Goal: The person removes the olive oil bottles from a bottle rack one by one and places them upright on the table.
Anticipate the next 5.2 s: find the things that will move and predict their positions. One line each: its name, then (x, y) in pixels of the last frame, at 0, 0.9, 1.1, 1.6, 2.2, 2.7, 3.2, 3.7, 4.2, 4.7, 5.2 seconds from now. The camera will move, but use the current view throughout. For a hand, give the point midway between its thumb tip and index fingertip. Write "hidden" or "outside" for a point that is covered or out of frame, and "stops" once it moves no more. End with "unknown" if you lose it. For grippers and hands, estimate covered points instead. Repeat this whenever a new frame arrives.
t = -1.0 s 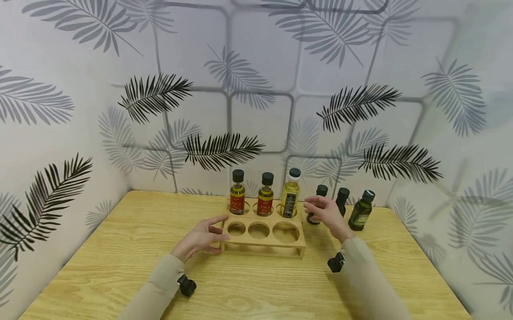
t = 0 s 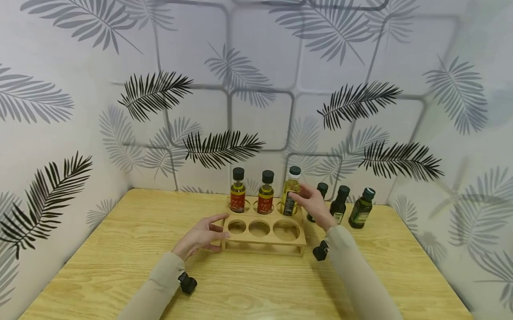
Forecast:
yellow oil bottle with black label: (291, 195) (295, 188) (300, 185) (310, 187) (319, 192) (321, 196) (323, 202) (325, 208) stops
right hand: (293, 185) (297, 179) (303, 175) (312, 176) (320, 181) (324, 185) (325, 191) (324, 197) stops

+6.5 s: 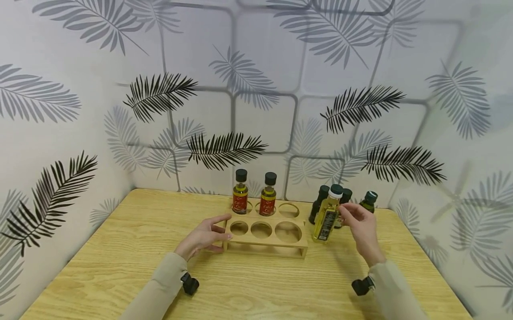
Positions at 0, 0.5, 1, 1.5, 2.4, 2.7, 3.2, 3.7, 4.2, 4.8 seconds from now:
right hand: (334, 203) (321, 207) (299, 210) (287, 209) (278, 204) (275, 199) (270, 193) (266, 192) (267, 191) (269, 189)

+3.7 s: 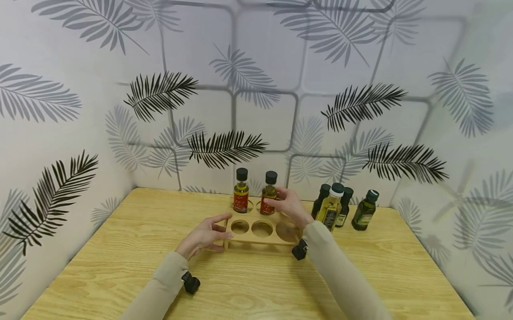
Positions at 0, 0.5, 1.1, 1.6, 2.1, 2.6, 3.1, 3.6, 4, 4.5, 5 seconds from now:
red-labeled olive oil bottle: (269, 196) (268, 197) (271, 195) (274, 191) (277, 188) (282, 191) (290, 194) (297, 196) (303, 199) (311, 200) (324, 201)
right hand: (267, 191) (268, 190) (270, 188) (275, 182) (276, 178) (280, 180) (288, 183) (295, 184) (300, 187) (309, 190) (321, 190)

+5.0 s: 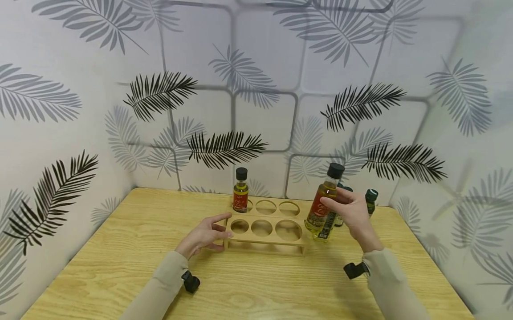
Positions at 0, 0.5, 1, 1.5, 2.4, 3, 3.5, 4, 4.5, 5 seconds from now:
red-labeled olive oil bottle: (323, 201) (331, 205) (339, 207) (349, 210) (353, 214) (351, 220) stops
right hand: (320, 190) (327, 193) (335, 196) (349, 198) (352, 203) (346, 209) (348, 209) (349, 208) (347, 207) (354, 205)

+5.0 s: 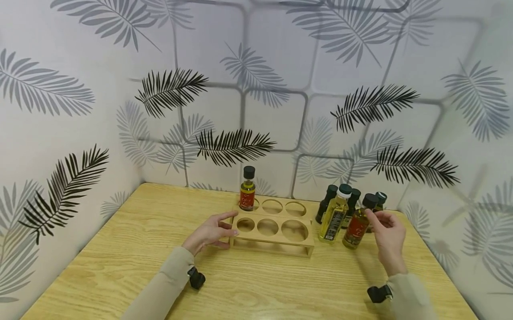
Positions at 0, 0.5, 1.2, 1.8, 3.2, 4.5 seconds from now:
right hand: (362, 207) (356, 206) (327, 207) (309, 202) (268, 205) (250, 184)

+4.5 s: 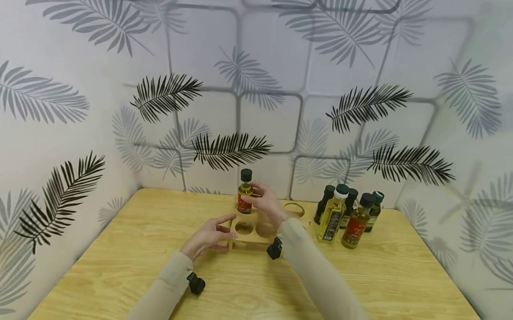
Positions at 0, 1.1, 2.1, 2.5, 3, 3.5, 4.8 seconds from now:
red-labeled olive oil bottle: (245, 195) (246, 195) (258, 187) (267, 190) (278, 196) (286, 202) (316, 209)
right hand: (248, 187) (247, 185) (260, 175) (267, 177) (279, 183) (286, 188) (316, 196)

